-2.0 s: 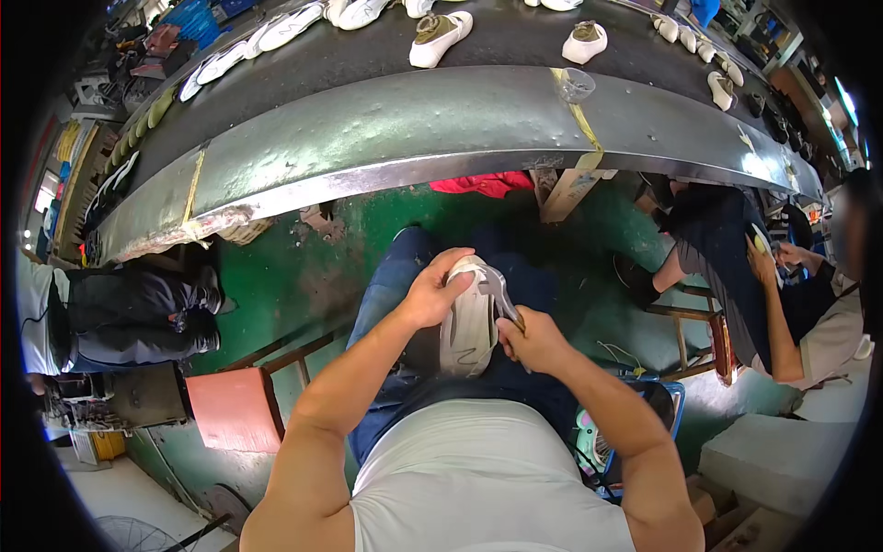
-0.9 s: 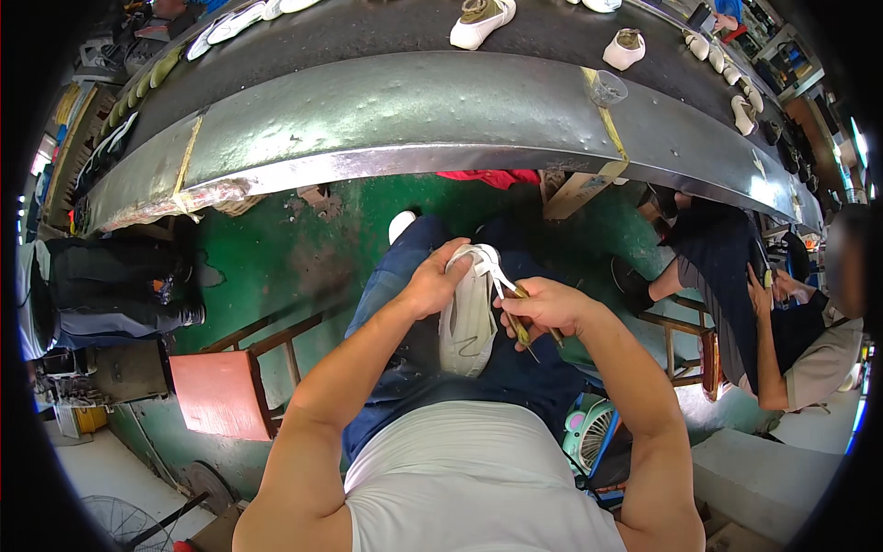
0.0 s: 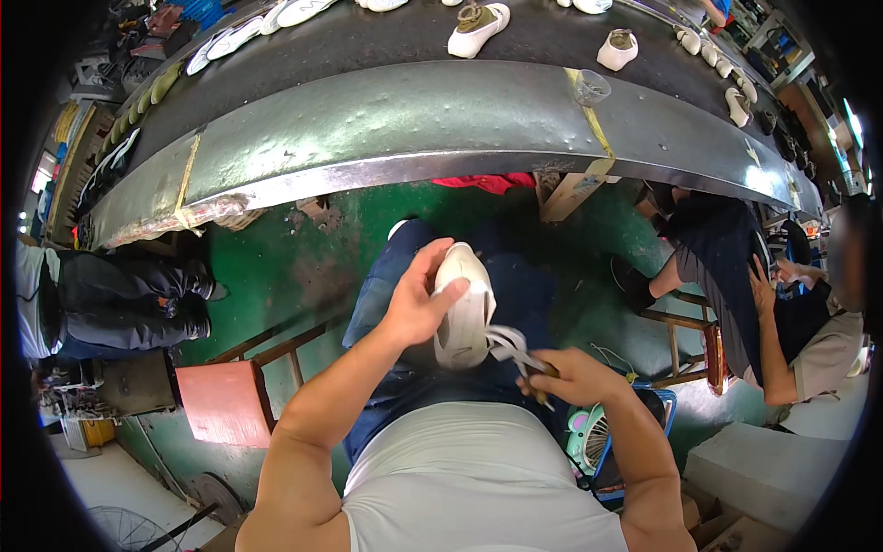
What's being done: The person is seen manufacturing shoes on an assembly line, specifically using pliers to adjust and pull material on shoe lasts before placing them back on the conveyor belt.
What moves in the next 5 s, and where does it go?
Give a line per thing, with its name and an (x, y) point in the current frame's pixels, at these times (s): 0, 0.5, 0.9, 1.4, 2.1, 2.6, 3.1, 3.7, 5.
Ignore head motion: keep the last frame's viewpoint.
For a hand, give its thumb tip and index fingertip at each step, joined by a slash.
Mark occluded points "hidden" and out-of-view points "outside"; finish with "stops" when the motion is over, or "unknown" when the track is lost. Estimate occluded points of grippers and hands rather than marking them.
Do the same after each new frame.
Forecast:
metal lasting pliers: (521, 356) (549, 321) (518, 301) (538, 334) (483, 359) (517, 342) (514, 313) (558, 333) (485, 328)
white loafer on a last: (462, 306) (475, 321) (473, 322) (483, 320) (483, 313) (496, 314) (492, 318) (480, 292) (471, 311)
left hand: (466, 286)/(449, 239) (484, 361)/(483, 305) (486, 291)/(484, 269) (460, 360)/(462, 308) (441, 315)/(447, 311) (476, 334)/(481, 302) (472, 343)/(472, 305) (469, 308)/(503, 219) (457, 300)/(458, 284)
right hand: (534, 382)/(527, 372) (534, 351)/(534, 328) (490, 334)/(509, 317) (534, 364)/(530, 352) (494, 379)/(499, 367) (528, 361)/(534, 347) (521, 331)/(533, 325) (546, 356)/(544, 343) (487, 351)/(496, 349)

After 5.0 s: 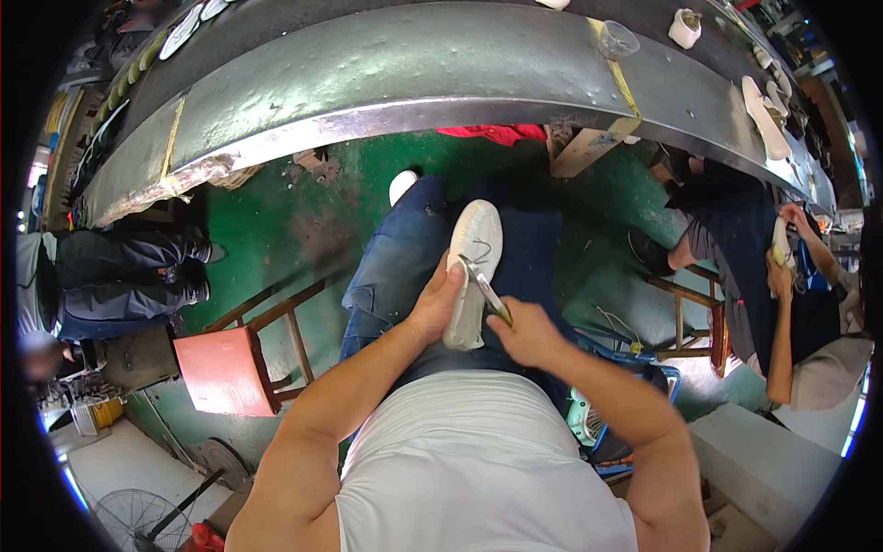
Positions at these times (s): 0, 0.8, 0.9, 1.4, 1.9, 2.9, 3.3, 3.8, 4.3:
metal lasting pliers: (488, 293) (510, 301) (524, 297) (510, 241) (508, 278) (528, 275) (530, 248) (529, 260) (524, 251)
white loafer on a last: (473, 273) (481, 278) (484, 277) (482, 278) (484, 281) outside outside stops
left hand: (458, 262)/(460, 243) (471, 279)/(474, 243) (476, 277)/(481, 243) (482, 279)/(450, 248) (475, 323)/(454, 264) outside outside outside outside
right hand: (489, 319)/(499, 316) (511, 318)/(502, 324) (527, 322)/(515, 326) (517, 267)/(525, 283) (519, 301)/(527, 300) (540, 283)/(521, 301) (541, 255)/(520, 272) (532, 229)/(516, 249) (535, 248)/(512, 269)

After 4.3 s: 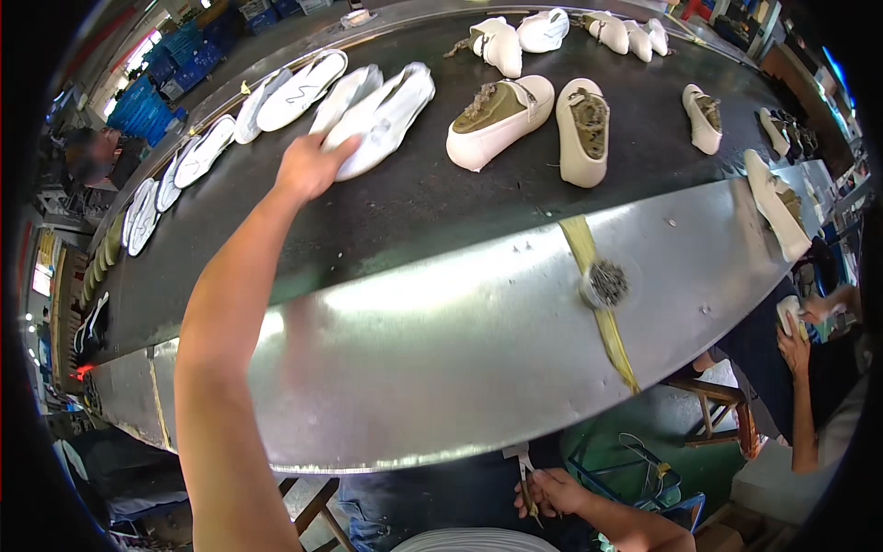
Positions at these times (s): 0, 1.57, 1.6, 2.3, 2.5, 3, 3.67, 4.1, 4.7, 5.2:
metal lasting pliers: (526, 473) (550, 463) (547, 466) (518, 487) (479, 502) (458, 522) (479, 550) (481, 546) (477, 509) outside
white loafer on a last: (386, 121) (504, 532) (502, 533) (479, 546) outside outside outside outside (449, 540) outside
white loafer on a last: (346, 101) (224, 400) stops
left hand: (358, 141)/(328, 146) (507, 533)/(496, 503) (502, 531)/(494, 502) (427, 469)/(428, 444) outside/(462, 510) outside/(447, 519) (424, 535)/(425, 498) (425, 532)/(423, 492) (428, 508)/(422, 484) (429, 529)/(411, 497)
right hand: (535, 471)/(516, 490) (531, 491)/(538, 478) (532, 494)/(537, 480) (501, 519)/(517, 496) (469, 535)/(486, 507) outside/(474, 534) outside outside (479, 527)/(484, 513) outside

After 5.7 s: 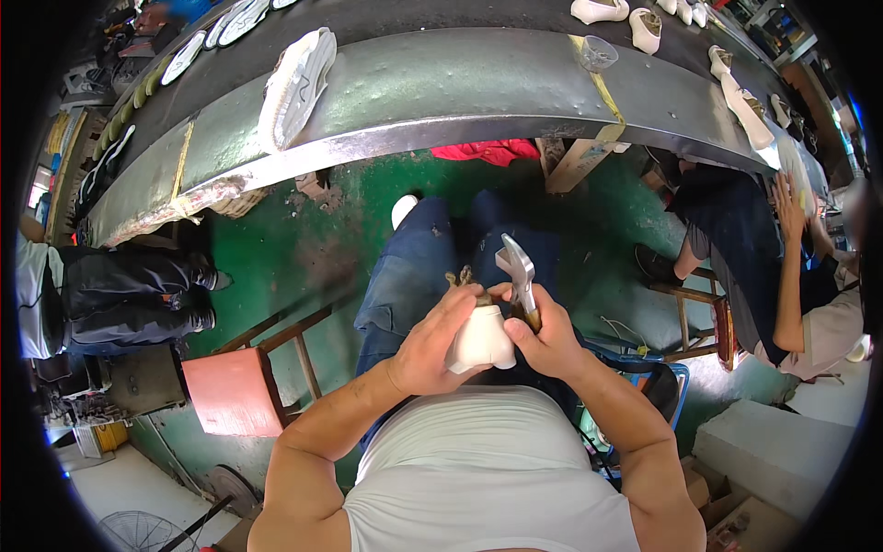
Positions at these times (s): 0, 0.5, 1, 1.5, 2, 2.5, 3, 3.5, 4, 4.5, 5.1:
metal lasting pliers: (524, 286) (551, 242) (524, 302) (525, 292) (510, 257) (528, 271) (558, 318) (507, 334) (510, 329) (540, 300) (508, 324)
white loafer on a last: (479, 333) (495, 281) (485, 338) (485, 332) (491, 293) (485, 295) (502, 302) (498, 306) (487, 294) (493, 294) (493, 299)
left hand: (484, 362)/(478, 297) (480, 315)/(471, 259) (489, 360)/(475, 298) (493, 359)/(474, 294) (490, 322)/(483, 249) (470, 275)/(473, 283) (479, 346)/(480, 287) (471, 315)/(478, 303) (453, 297)/(459, 287) (483, 317)/(493, 282) (481, 342)/(458, 297)
right hand: (504, 322)/(507, 291) (545, 277)/(526, 273) (502, 326)/(498, 298) (502, 316)/(500, 296) (494, 328)/(510, 262) (497, 306)/(515, 284) (556, 348)/(548, 338) (554, 363)/(552, 348) (529, 355)/(528, 336) (548, 331)/(558, 333) (518, 343)/(528, 339)

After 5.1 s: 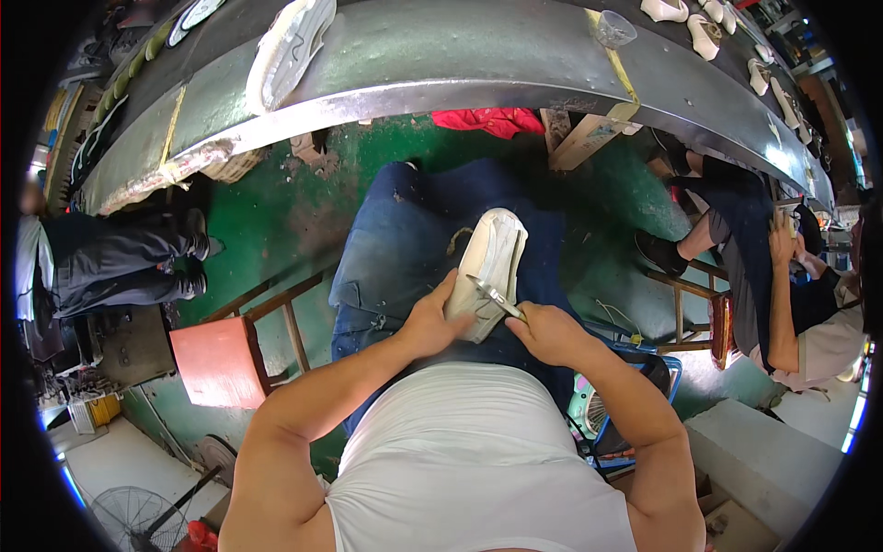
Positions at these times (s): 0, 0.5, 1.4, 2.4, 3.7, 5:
metal lasting pliers: (501, 301) (550, 296) (518, 287) (499, 283) (501, 306) (532, 285)
white loafer on a last: (487, 275) (481, 233) (495, 269) (482, 261) stops
left hand: (471, 319)/(450, 270) (463, 245)/(443, 187) (477, 271)/(472, 270) (476, 242)/(476, 223) (499, 253)/(495, 238) (482, 229)/(470, 226)
right hand: (511, 322)/(521, 318) (539, 326)/(536, 314) (532, 324)/(530, 311) (493, 305)/(486, 311) (526, 322)/(528, 305) (530, 304)/(531, 317)

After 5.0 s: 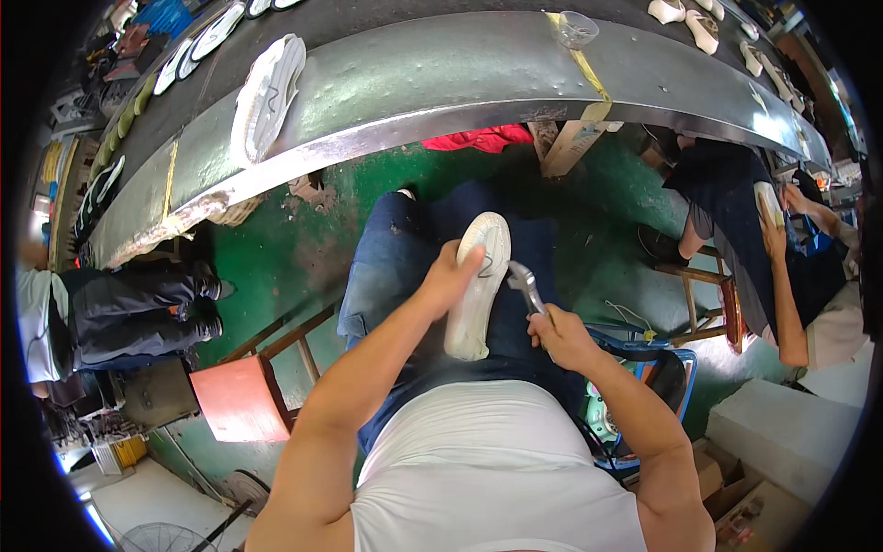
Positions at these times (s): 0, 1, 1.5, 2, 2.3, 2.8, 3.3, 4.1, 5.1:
metal lasting pliers: (534, 298) (553, 295) (550, 296) (545, 295) (547, 292) (544, 290) (542, 292) (485, 277) (482, 258)
white loafer on a last: (477, 286) (431, 320) (433, 287) outside outside outside stops
white loafer on a last: (268, 99) (268, 99) (268, 99) (268, 99) (268, 99) (263, 129) (429, 273) (453, 293) (458, 287)
left hand: (480, 249)/(469, 246) (386, 343)/(382, 314) (379, 301)/(384, 288) outside (366, 26)/(390, 7) (299, 57)/(285, 65) (419, 246)/(414, 198) (434, 252)/(433, 222) (433, 243)/(433, 220)
right hand: (534, 317)/(536, 329) (552, 306)/(542, 320) (549, 306)/(540, 320) (549, 303)/(534, 320) (549, 300)/(534, 316) (546, 299)/(531, 315) (537, 319)/(530, 311) (492, 306)/(496, 310) (491, 302)/(497, 308)

